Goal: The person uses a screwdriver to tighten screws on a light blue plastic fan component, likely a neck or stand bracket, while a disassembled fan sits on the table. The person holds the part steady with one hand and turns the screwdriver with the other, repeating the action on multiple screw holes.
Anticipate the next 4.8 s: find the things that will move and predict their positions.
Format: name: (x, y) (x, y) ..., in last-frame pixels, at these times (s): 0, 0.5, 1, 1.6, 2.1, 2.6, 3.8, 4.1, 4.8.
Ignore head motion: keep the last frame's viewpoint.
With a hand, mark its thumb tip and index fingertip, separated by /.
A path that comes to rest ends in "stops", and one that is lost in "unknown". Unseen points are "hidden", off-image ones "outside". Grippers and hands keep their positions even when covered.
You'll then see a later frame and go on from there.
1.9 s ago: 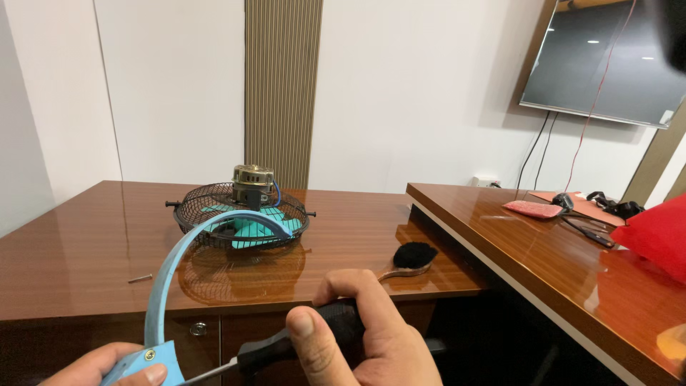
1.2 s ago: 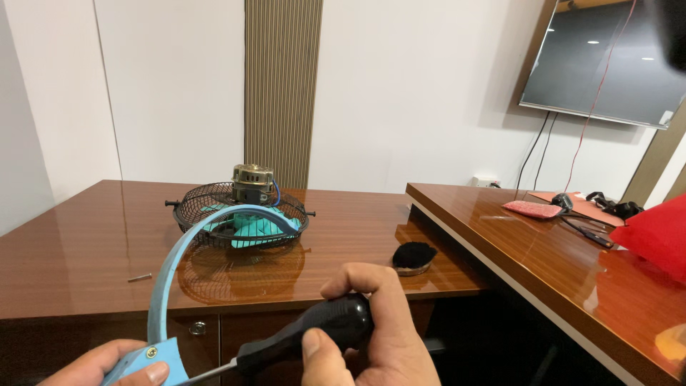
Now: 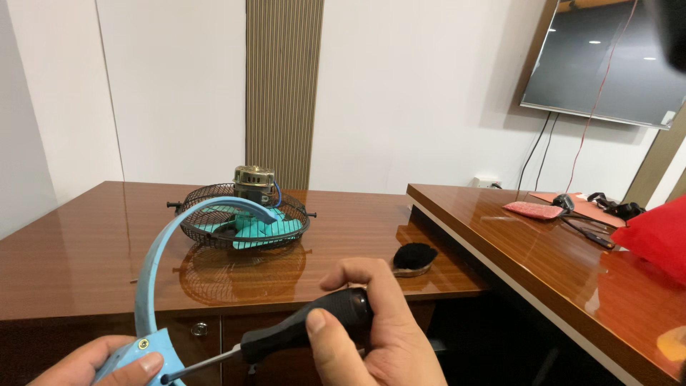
black-handled screwdriver: (279, 336) (275, 341) (274, 343) (273, 342) (265, 343) (265, 340) (265, 347) stops
right hand: (320, 314)/(333, 287) (321, 310)/(313, 309) (313, 316)/(312, 311) (331, 295)/(319, 304) (315, 339)/(310, 301) (309, 352)/(314, 298) (303, 336)/(299, 317) (293, 326)/(295, 331) (311, 298)/(294, 311)

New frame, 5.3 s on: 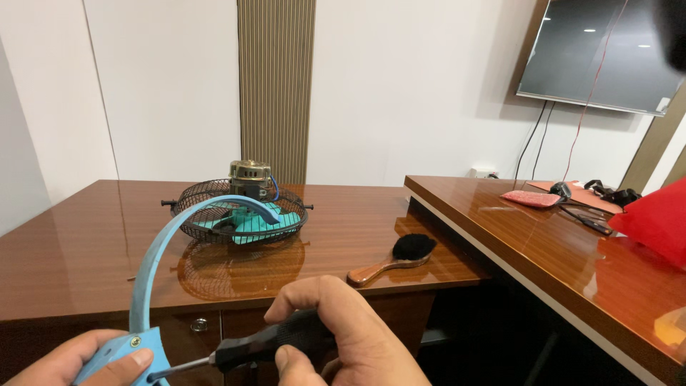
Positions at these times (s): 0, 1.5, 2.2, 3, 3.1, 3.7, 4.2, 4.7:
light blue curved fan bracket: (139, 327) (133, 310) (94, 291) (90, 288) (94, 290) (93, 288) (86, 288) (85, 285)
black-handled screwdriver: (252, 347) (257, 332) (249, 318) (242, 316) (248, 318) (249, 320) (236, 326) (232, 331)
left hand: (142, 345)/(133, 346) (135, 332)/(128, 333) (106, 323)/(93, 309) (101, 321)/(88, 304) (107, 322)/(90, 305) (106, 321)/(90, 308) (99, 316)/(84, 301) (99, 316)/(87, 302)
right hand: (286, 348)/(281, 320) (301, 317)/(303, 302) (296, 337)/(298, 283) (292, 317)/(281, 301) (298, 299)/(281, 299) (304, 300)/(300, 286) (268, 342)/(278, 308) (266, 354)/(264, 314)

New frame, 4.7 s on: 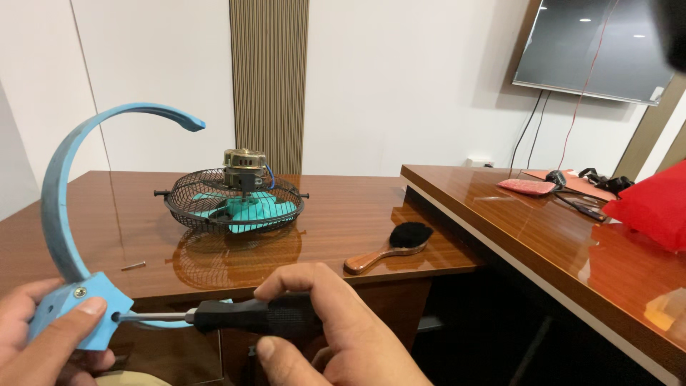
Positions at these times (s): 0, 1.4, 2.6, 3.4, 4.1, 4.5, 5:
light blue curved fan bracket: (77, 274) (76, 258) (94, 272) (104, 276) (95, 273) (92, 270) (85, 256)
black-handled screwdriver: (229, 315) (219, 310) (233, 319) (230, 323) (233, 324) (240, 326) (227, 317)
left hand: (93, 305)/(79, 292) (92, 287)/(81, 279) (100, 300)/(99, 288) (108, 309)/(106, 289) (94, 302)/(98, 293) (95, 302)/(95, 292) (91, 284)/(85, 276)
right hand: (264, 338)/(261, 299) (250, 346)/(256, 285) (274, 314)/(271, 303) (282, 335)/(258, 278) (280, 320)/(275, 298) (289, 341)/(304, 294) (265, 340)/(277, 304)

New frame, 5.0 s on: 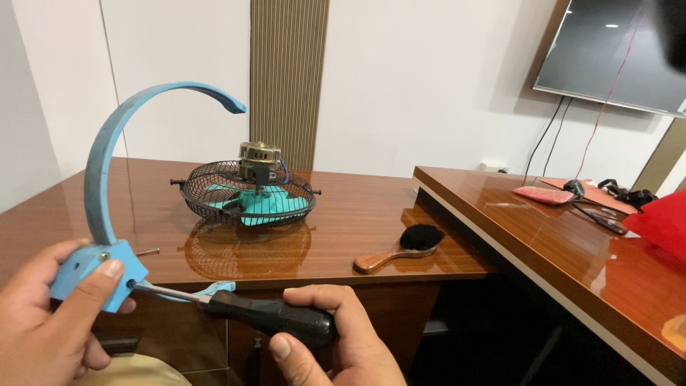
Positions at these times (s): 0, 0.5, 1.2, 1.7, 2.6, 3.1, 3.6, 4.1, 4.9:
light blue curved fan bracket: (105, 240) (70, 228) (122, 236) (146, 239) (147, 242) (145, 245) (153, 252) (155, 250) (159, 256)
black-handled screwdriver: (241, 309) (254, 296) (238, 293) (248, 287) (253, 289) (251, 290) (244, 295) (248, 292) (251, 294)
left hand: (110, 268)/(104, 259) (61, 244)/(98, 260) (104, 280)/(111, 249) (114, 275)/(128, 256) (120, 278)/(120, 252) (117, 277)/(110, 254) (122, 289)/(130, 277) (130, 287)/(128, 261) (135, 291)/(132, 270)
right hand: (278, 335)/(290, 300) (291, 327)/(310, 286) (285, 331)/(308, 284) (292, 323)/(313, 285) (296, 316)/(323, 277) (293, 320)/(318, 281) (277, 328)/(291, 290) (285, 323)/(306, 284) (286, 324)/(307, 281)

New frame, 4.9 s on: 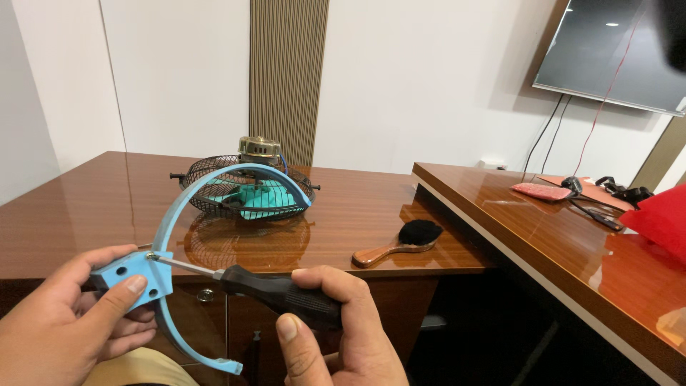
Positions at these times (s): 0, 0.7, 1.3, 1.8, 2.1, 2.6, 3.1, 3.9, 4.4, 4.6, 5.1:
light blue curved fan bracket: (159, 250) (162, 252) (162, 252) (162, 251) (163, 252) (163, 251) (164, 251) (163, 251) (161, 248) (171, 252) (182, 259)
black-handled screwdriver: (251, 285) (249, 287) (254, 285) (252, 286) (251, 286) (253, 285) (253, 285) (255, 285) (261, 286) (275, 276) (280, 271)
left hand: (135, 284)/(132, 264) (135, 286)/(131, 268) (136, 284)/(132, 266) (136, 284)/(135, 264) (138, 283)/(138, 263) (136, 284)/(136, 263) (137, 283)/(137, 263) (137, 282)/(137, 262) (134, 287)/(132, 255) (142, 291)/(141, 257) (151, 297)/(151, 271)
right hand: (286, 315)/(306, 274) (283, 311)/(299, 275) (287, 314)/(306, 273) (288, 319)/(306, 277) (285, 318)/(305, 275) (286, 313)/(305, 278) (285, 318)/(305, 275) (287, 312)/(312, 272) (314, 295)/(309, 281) (324, 290)/(333, 257) (324, 294)/(333, 252)

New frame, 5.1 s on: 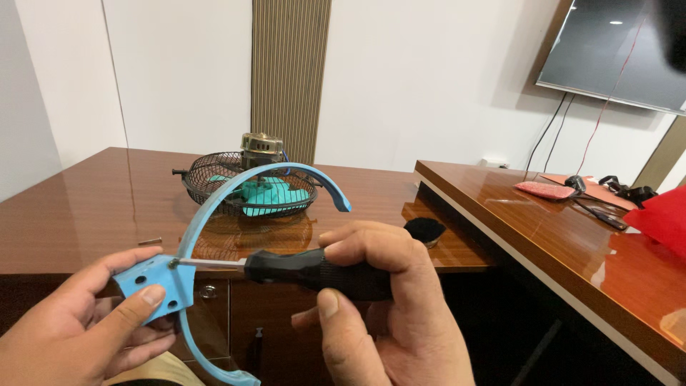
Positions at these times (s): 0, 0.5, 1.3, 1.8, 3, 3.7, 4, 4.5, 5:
light blue curved fan bracket: (183, 255) (183, 254) (184, 257) (177, 255) (174, 253) (161, 238) (175, 251) stops
black-handled screwdriver: (284, 268) (289, 265) (284, 271) (275, 274) (271, 279) (269, 288) (287, 289) (287, 299) (296, 287)
left hand: (153, 293)/(152, 267) (149, 293)/(151, 270) (153, 296)/(155, 270) (143, 297)/(145, 273) (144, 297)/(142, 263) (132, 284)/(133, 251) (147, 299)/(143, 259) (138, 300)/(140, 268) (144, 298)/(148, 259)
right hand: (328, 292)/(338, 249) (335, 293)/(344, 253) (332, 293)/(342, 255) (307, 291)/(324, 254) (343, 344)/(311, 283) (288, 294)/(311, 254) (338, 252)/(342, 226) (312, 299)/(329, 236) (346, 300)/(375, 223)

